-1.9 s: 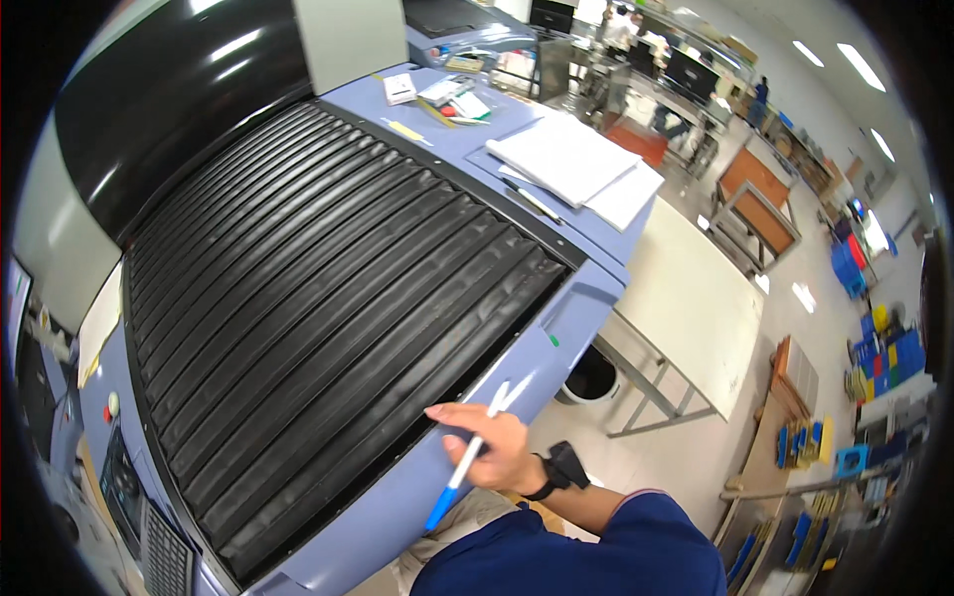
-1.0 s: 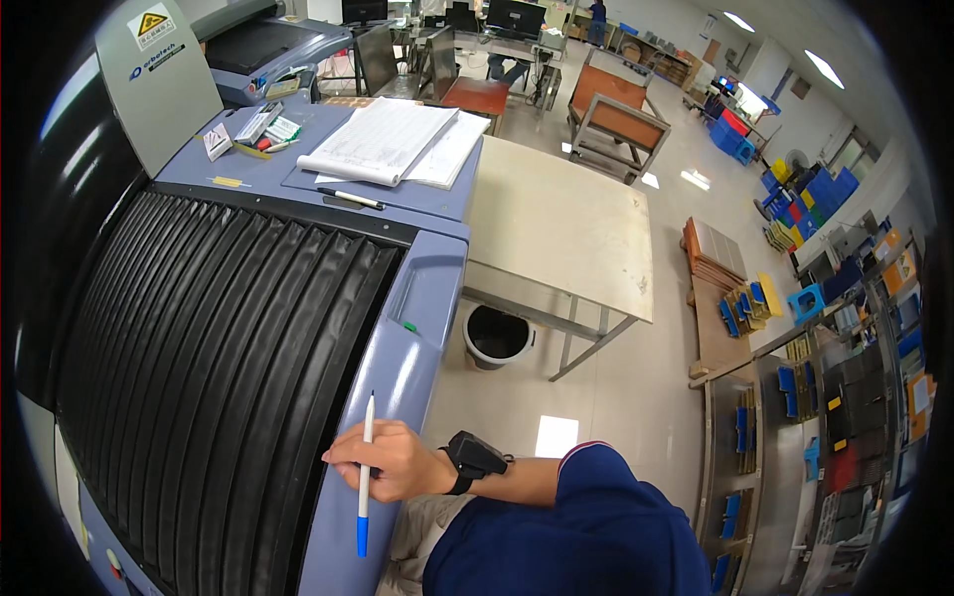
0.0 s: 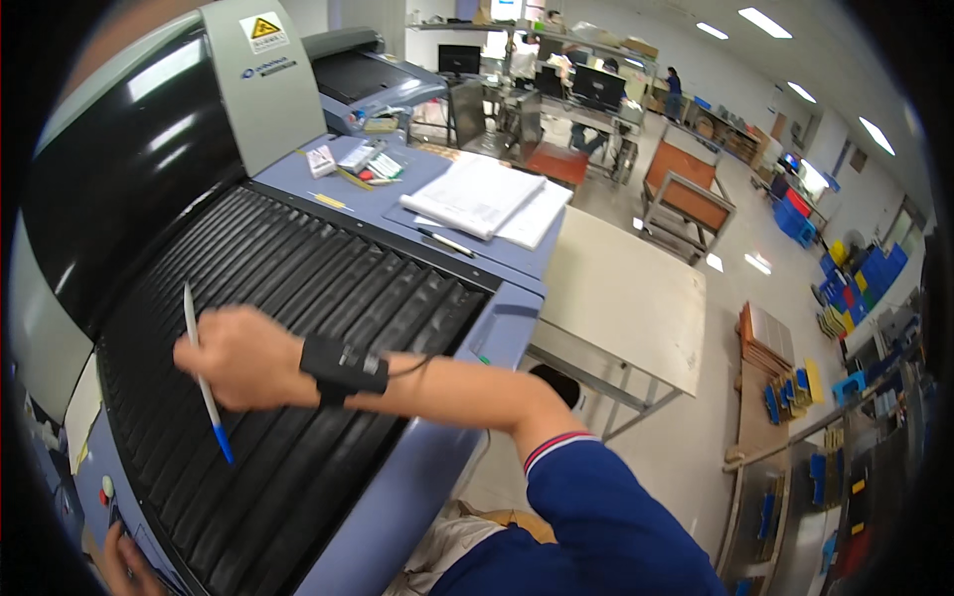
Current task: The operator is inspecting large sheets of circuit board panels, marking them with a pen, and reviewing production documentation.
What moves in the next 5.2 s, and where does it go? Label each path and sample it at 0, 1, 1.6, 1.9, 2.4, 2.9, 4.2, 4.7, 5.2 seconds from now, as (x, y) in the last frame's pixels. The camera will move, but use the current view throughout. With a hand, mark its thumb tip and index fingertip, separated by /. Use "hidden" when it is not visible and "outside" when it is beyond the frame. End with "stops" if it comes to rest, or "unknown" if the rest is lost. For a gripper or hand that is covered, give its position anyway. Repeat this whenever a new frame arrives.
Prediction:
white marker pen: (201, 375) (265, 522) (259, 519) (258, 518) (260, 519) (265, 520) (264, 384) (286, 322) (280, 335)
blue pen cap: (224, 444) (298, 566) (296, 567) (296, 568) (298, 568) (302, 570) (272, 425) (301, 359) (297, 349)
copper circuit board panel: hidden hidden hidden hidden hidden hidden (208, 386) (200, 343) (165, 342)
left hand: (124, 546)/(115, 532) (254, 537)/(244, 523) (248, 535)/(246, 526) (248, 535)/(246, 525) (248, 534)/(246, 526) (251, 533)/(251, 533) (183, 520)/(168, 518) (133, 505)/(114, 500) (193, 489)/(142, 474)
right hand: (207, 371)/(205, 362) (276, 533)/(235, 527) (262, 526)/(227, 517) (260, 526)/(221, 515) (266, 530)/(226, 516) (265, 524)/(221, 513) (245, 390)/(239, 368) (268, 319)/(255, 306) unknown

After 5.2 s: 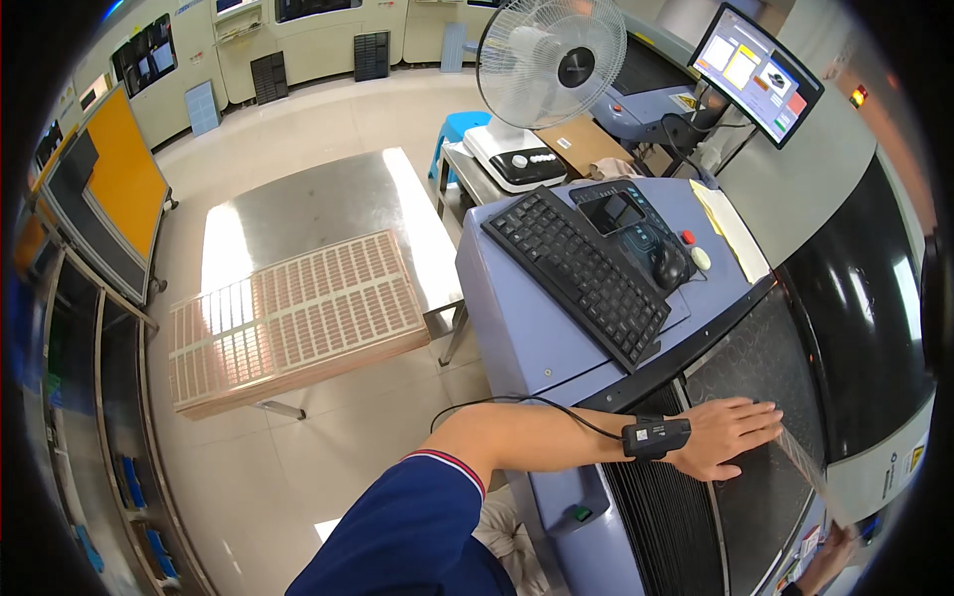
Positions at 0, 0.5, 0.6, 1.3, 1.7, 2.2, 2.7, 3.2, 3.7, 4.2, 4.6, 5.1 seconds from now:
white marker pen: (749, 550) (751, 558) (738, 550) (708, 546) (703, 538) (707, 547) (697, 573) (698, 577) (687, 582) stops
blue pen cap: (735, 561) (753, 579) (718, 554) (684, 553) (677, 539) (677, 554) outside outside outside stops
copper circuit board panel: (805, 465) (745, 459) (748, 459) (737, 464) (740, 477) (740, 477) (740, 477) hidden hidden hidden hidden hidden
left hand: (733, 469)/(770, 427) (705, 451)/(724, 409) (696, 452)/(711, 406) (684, 424)/(688, 378) (566, 280)/(558, 247) (665, 362)/(662, 337) (694, 537)/(700, 526) (691, 546)/(694, 539) (683, 551)/(690, 546) (674, 549)/(679, 543) stops

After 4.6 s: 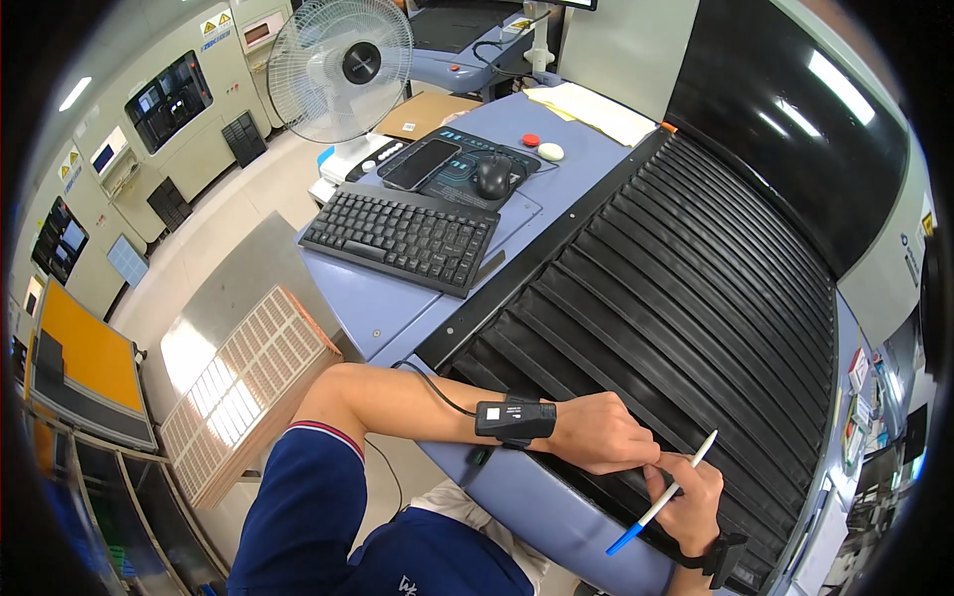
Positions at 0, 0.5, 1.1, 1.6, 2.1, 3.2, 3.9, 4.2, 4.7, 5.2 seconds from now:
white marker pen: (668, 493) (671, 493) (670, 492) (675, 488) (654, 489) (662, 442) (662, 448) (664, 451) (674, 451) (685, 451)
blue pen cap: (623, 539) (628, 539) (628, 537) (632, 534) (612, 533) (617, 482) (616, 489) (618, 492) (628, 492) (637, 487)
left hand: (636, 460)/(637, 454) (639, 461)/(644, 454) (642, 461)/(638, 454) (641, 460)/(641, 453) (622, 462)/(633, 457) (595, 340)/(592, 331) (588, 324)/(583, 322) (584, 316)/(580, 315) (572, 277)/(567, 278) (569, 272)/(564, 271)
right hand: (650, 470)/(657, 461) (651, 471)/(658, 461) (653, 466)/(661, 455) (653, 467)/(662, 462) (637, 470)/(646, 460) (661, 434)/(663, 435) (658, 437)/(661, 435) (659, 440)/(662, 439) (668, 436)/(673, 431) (679, 433)/(683, 425)

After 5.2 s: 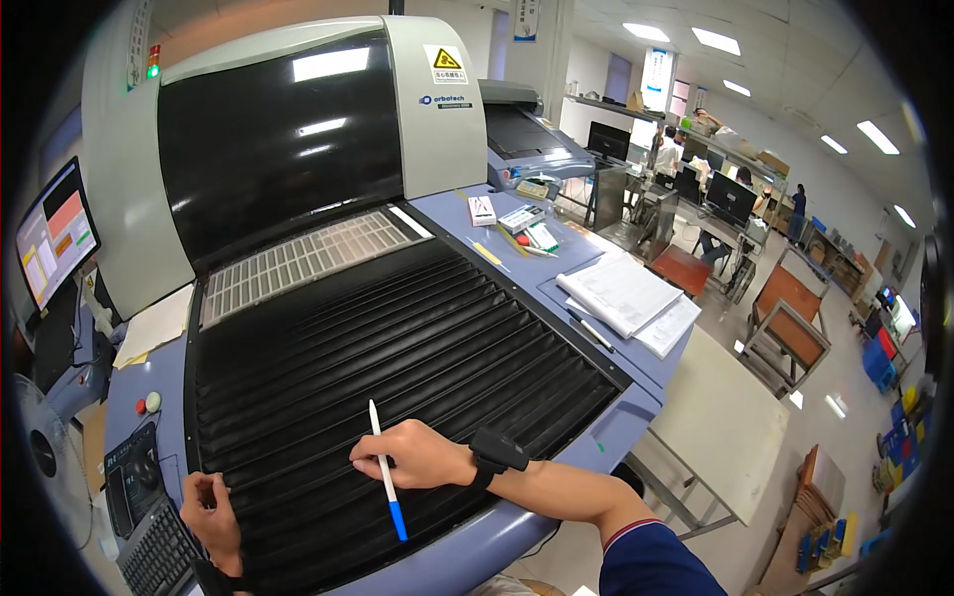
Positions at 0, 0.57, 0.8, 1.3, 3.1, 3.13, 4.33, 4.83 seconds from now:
white marker pen: (385, 468) (386, 426) (383, 409) (381, 486) (513, 550) (513, 550) (536, 527) (535, 525)
blue pen cap: (398, 520) (384, 474) (378, 452) (389, 549) (561, 531) (561, 531) (592, 501) (589, 507)
copper circuit board panel: (306, 258) (306, 258) (368, 376) (292, 444) outside outside hidden hidden
left hand: (216, 479)/(214, 481) (229, 488)/(196, 460) (219, 479)/(194, 458) (247, 525)/(218, 483) unknown
right hand: (363, 469)/(360, 462) (370, 424)/(371, 415) (370, 435)/(371, 394) (362, 496)/(363, 447) (456, 562)/(460, 560) (457, 562)/(460, 560) (494, 541)/(499, 533) (492, 537)/(495, 532)

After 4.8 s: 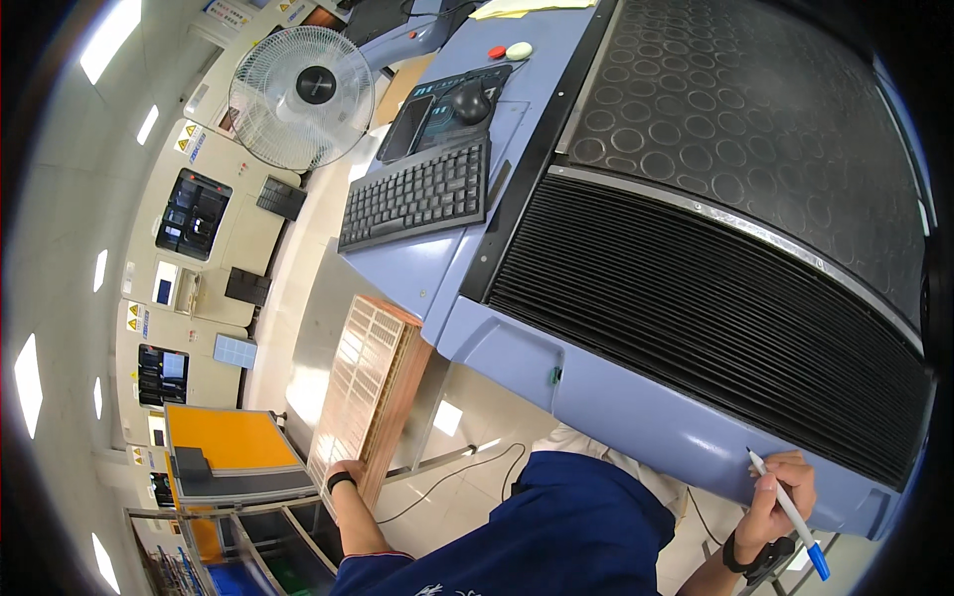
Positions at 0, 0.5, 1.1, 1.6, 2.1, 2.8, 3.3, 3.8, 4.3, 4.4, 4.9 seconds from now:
white marker pen: (787, 507) (780, 524) (709, 461) (760, 509) (750, 513) (695, 507) (672, 375) (674, 366) stops
blue pen cap: (818, 562) (746, 591) (628, 486) (583, 488) (595, 501) (611, 507) (615, 355) hidden hidden hidden (620, 344)
copper circuit board panel: (355, 387) (365, 415) stops
left hand: (351, 467)/(347, 469) (419, 392)/(418, 385) (620, 490)/(620, 477) (587, 499)/(591, 481) (596, 510)/(606, 488) (607, 512)/(616, 490) (588, 359)/(613, 340) (631, 383)/(626, 330) (641, 412)/(646, 345) (640, 414)/(642, 346) (615, 425)/(635, 387)
right hand: (768, 475)/(771, 471) (777, 470)/(788, 449) (673, 467)/(704, 422) (762, 539)/(766, 448) (707, 514)/(706, 497) (638, 512)/(638, 496) (681, 532)/(678, 511) (742, 512)/(727, 499) (839, 519)/(839, 511) (857, 542)/(858, 535) unknown

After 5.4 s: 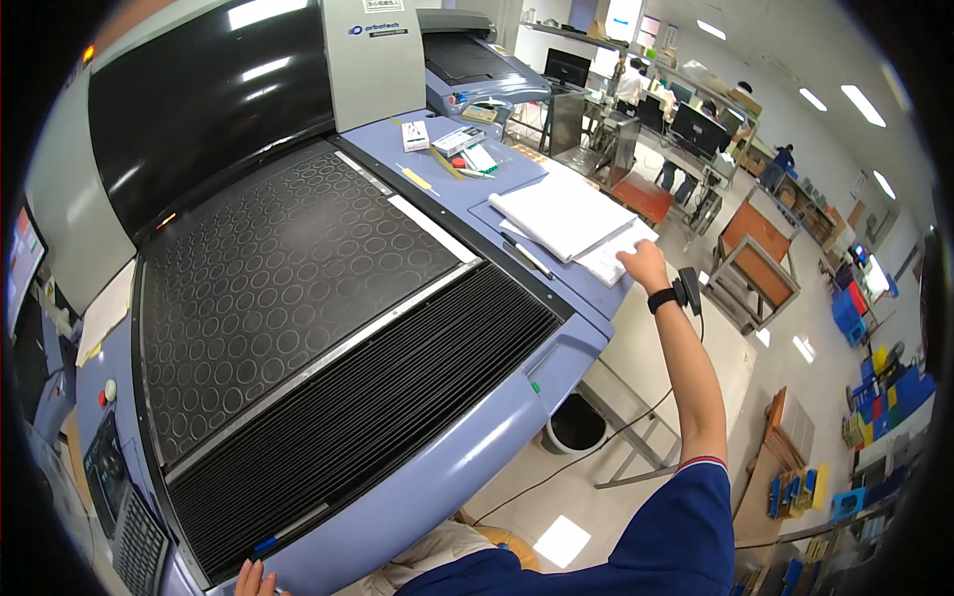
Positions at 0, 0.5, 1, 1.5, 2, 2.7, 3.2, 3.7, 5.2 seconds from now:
production document in plastic sleeve: (614, 253) (621, 253) (641, 241) (658, 189) (509, 396) (371, 556) (362, 506) (375, 534) (376, 541)
left hand: (283, 593)/(269, 571) outside/(272, 579) (381, 561)/(362, 541) (375, 559)/(364, 542) (423, 594)/(381, 506) (363, 590)/(359, 567) outside/(304, 581) outside/(372, 587) outside
right hand: (618, 258)/(630, 253) (648, 238)/(650, 252) (656, 223)/(659, 224) (692, 148)/(694, 146) (572, 238)/(558, 237) (384, 539)/(333, 469) (450, 467)/(462, 465) (476, 523)/(483, 515) (475, 531)/(486, 528)

